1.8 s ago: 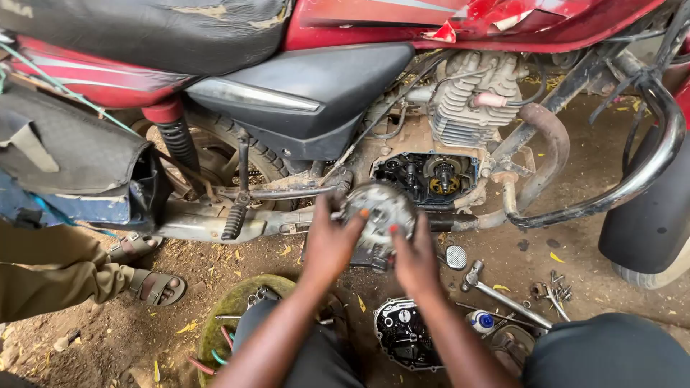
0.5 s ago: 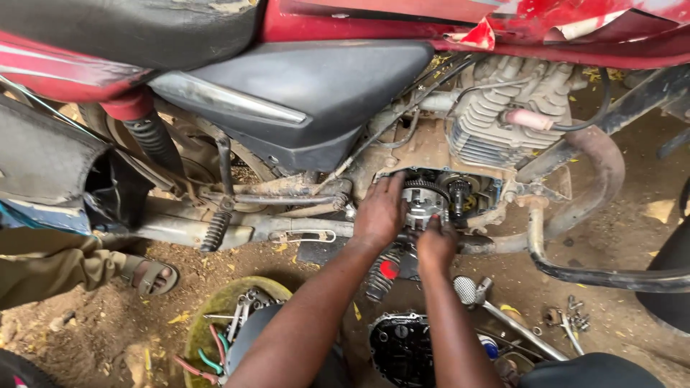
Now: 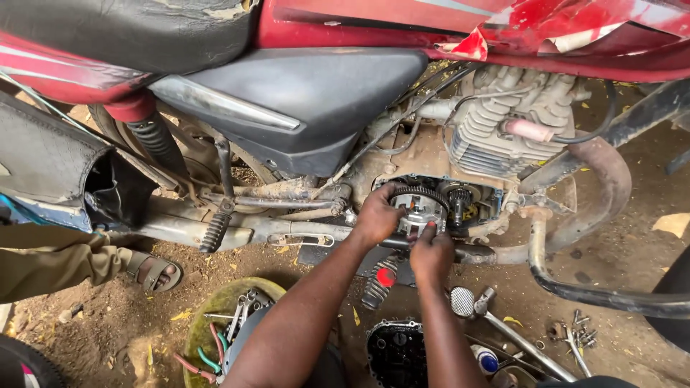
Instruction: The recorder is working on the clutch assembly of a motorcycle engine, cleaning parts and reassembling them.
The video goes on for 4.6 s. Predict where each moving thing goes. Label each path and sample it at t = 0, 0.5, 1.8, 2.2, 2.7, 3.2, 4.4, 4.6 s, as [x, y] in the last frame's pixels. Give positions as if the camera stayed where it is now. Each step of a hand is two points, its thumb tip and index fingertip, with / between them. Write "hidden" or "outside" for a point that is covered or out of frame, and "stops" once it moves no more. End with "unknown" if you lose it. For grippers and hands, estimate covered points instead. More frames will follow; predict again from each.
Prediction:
left hand: [405, 211]/[406, 190] [402, 210]/[394, 188] [402, 206]/[386, 189] [402, 207]/[387, 193] [401, 204]/[386, 193] [401, 201]/[385, 206] [388, 200]/[384, 203] [390, 201]/[383, 204]
right hand: [431, 223]/[417, 233] [429, 221]/[418, 237] [430, 220]/[427, 230] stops

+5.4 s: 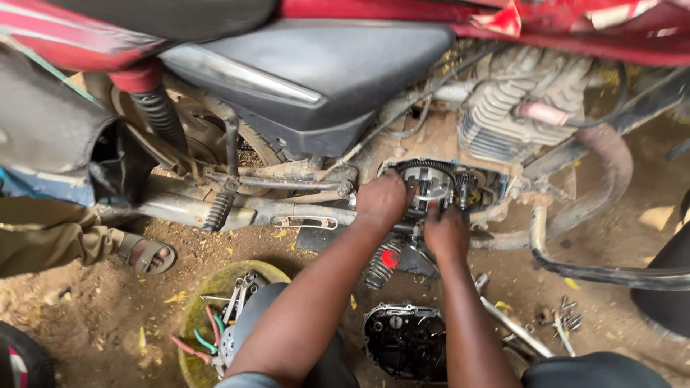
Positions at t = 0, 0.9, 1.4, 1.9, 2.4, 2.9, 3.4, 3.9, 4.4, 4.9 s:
toothed metal clutch basket: [425, 186] [458, 171] stops
left hand: [409, 185]/[389, 182] [249, 323]/[244, 324] [337, 242]/[330, 227] [412, 184]/[413, 201] [413, 184]/[413, 192] [415, 194]/[409, 198] [408, 193]/[401, 206] [415, 198]/[416, 202] [425, 178]/[418, 161] [441, 302]/[427, 250]
right hand: [436, 203]/[443, 218] outside/[408, 364] [502, 321]/[503, 300] [500, 303]/[500, 284] [514, 303]/[512, 280] [508, 298]/[507, 273] [499, 300]/[499, 271] [501, 297]/[501, 271] [450, 341]/[451, 330] [516, 384]/[508, 329]

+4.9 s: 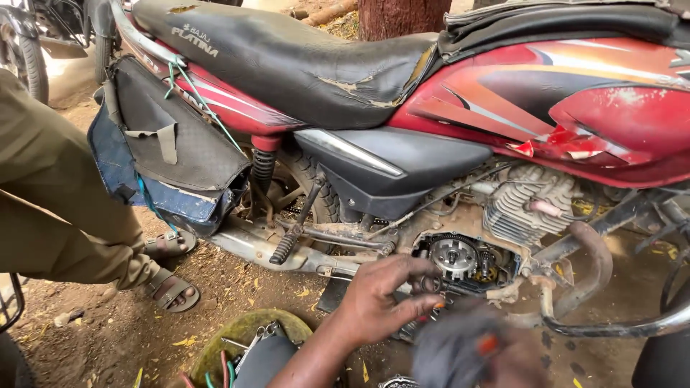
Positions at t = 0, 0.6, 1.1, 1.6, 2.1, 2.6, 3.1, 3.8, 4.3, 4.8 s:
small metal washer: hidden hidden hidden [457, 303] [449, 310] [450, 307] hidden hidden [470, 309] [454, 306]
dark grey rag: [453, 347] [456, 331] [473, 322] [486, 328] [498, 324] [470, 352] [503, 337] [452, 284] [414, 269] [421, 317]
left hand: [440, 305]/[434, 271] [437, 331]/[452, 291] [447, 322]/[448, 277] [446, 323]/[448, 281] [434, 314]/[436, 266] [432, 306]/[427, 249] [502, 359]/[500, 337] [452, 295]/[447, 278] [408, 264]/[414, 231] [440, 308]/[443, 299]
right hand: outside/[482, 360] [439, 316]/[449, 297] [462, 319]/[472, 291] [477, 309]/[489, 298] [485, 307]/[504, 293] [453, 336]/[467, 286] [527, 302]/[540, 287] [454, 332]/[460, 303] [462, 325]/[477, 294] [451, 322]/[467, 295]

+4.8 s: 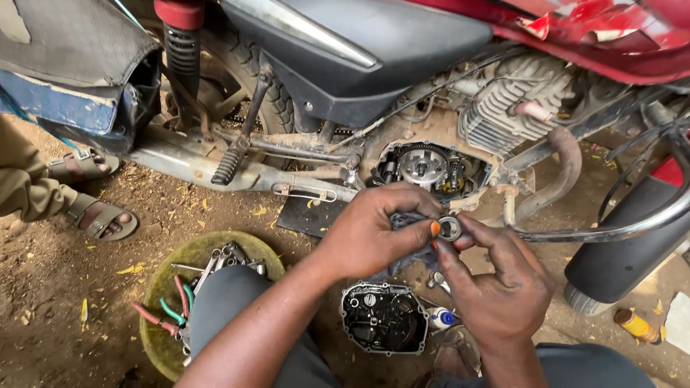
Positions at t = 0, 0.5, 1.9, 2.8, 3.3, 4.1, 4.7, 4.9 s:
small metal washer: [448, 228] [490, 254] hidden hidden hidden hidden hidden hidden
dark grey rag: [408, 242] [398, 219] [352, 173] [367, 164] [368, 164] [448, 141] [450, 229] [314, 291]
left hand: [432, 232]/[435, 221] [396, 186]/[402, 181] [342, 131]/[345, 141] [367, 138]/[369, 147] [373, 143]/[372, 147] [428, 202]/[417, 165] [374, 284]/[404, 244] [280, 301]/[320, 270]
right hand: [441, 246]/[465, 215] [475, 266]/[476, 229] [427, 173]/[423, 173] [391, 142]/[382, 149] [393, 139]/[380, 146] [435, 151]/[458, 130] [475, 221]/[437, 217] [312, 310]/[313, 281]

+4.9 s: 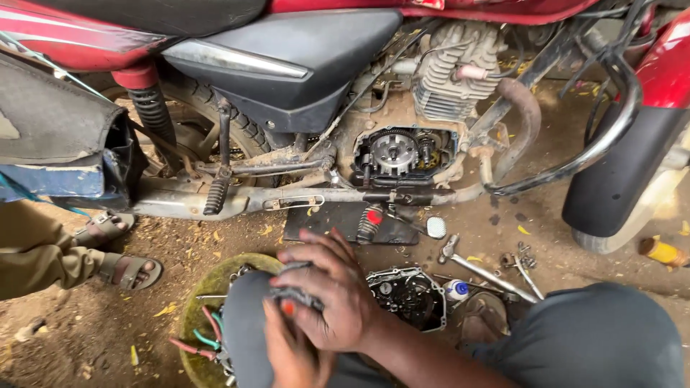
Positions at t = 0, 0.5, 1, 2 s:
dark grey rag: [296, 289] [277, 334] outside hidden
left hand: [275, 306]/[310, 272] outside [166, 311]/[203, 262] outside
right hand: [281, 301]/[281, 277] outside outside outside

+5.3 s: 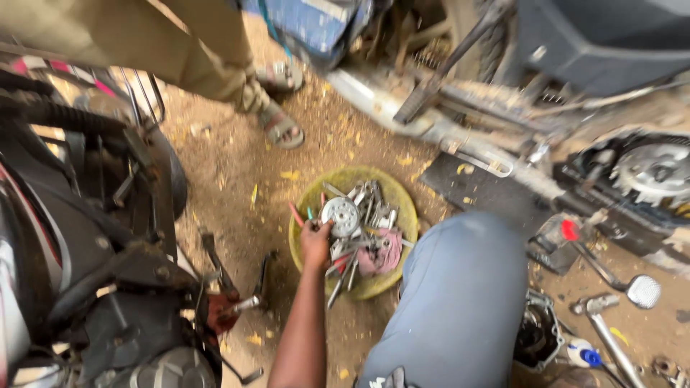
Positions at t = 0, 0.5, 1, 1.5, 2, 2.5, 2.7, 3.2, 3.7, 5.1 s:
silver clutch hub with plates: [341, 217] [567, 251] [629, 264] [571, 215] [588, 226] [572, 245] [587, 248] [622, 221] [605, 212] [602, 215]
left hand: [329, 223]/[323, 223] [546, 274]/[555, 222] [594, 268]/[621, 208] [570, 219]/[552, 180] [592, 244]/[586, 195] [576, 258]/[576, 209] [585, 264]/[596, 212] [607, 229]/[610, 222] [586, 223]/[585, 221] [581, 220]/[585, 215]
right hand: outside/[501, 371] [616, 317]/[684, 239] [662, 327]/outside [616, 263]/[637, 235] [597, 258]/[619, 247] [579, 267]/[591, 267] [602, 271]/[616, 267] [644, 242]/[663, 235] [632, 228]/[642, 224] [619, 226]/[631, 233]

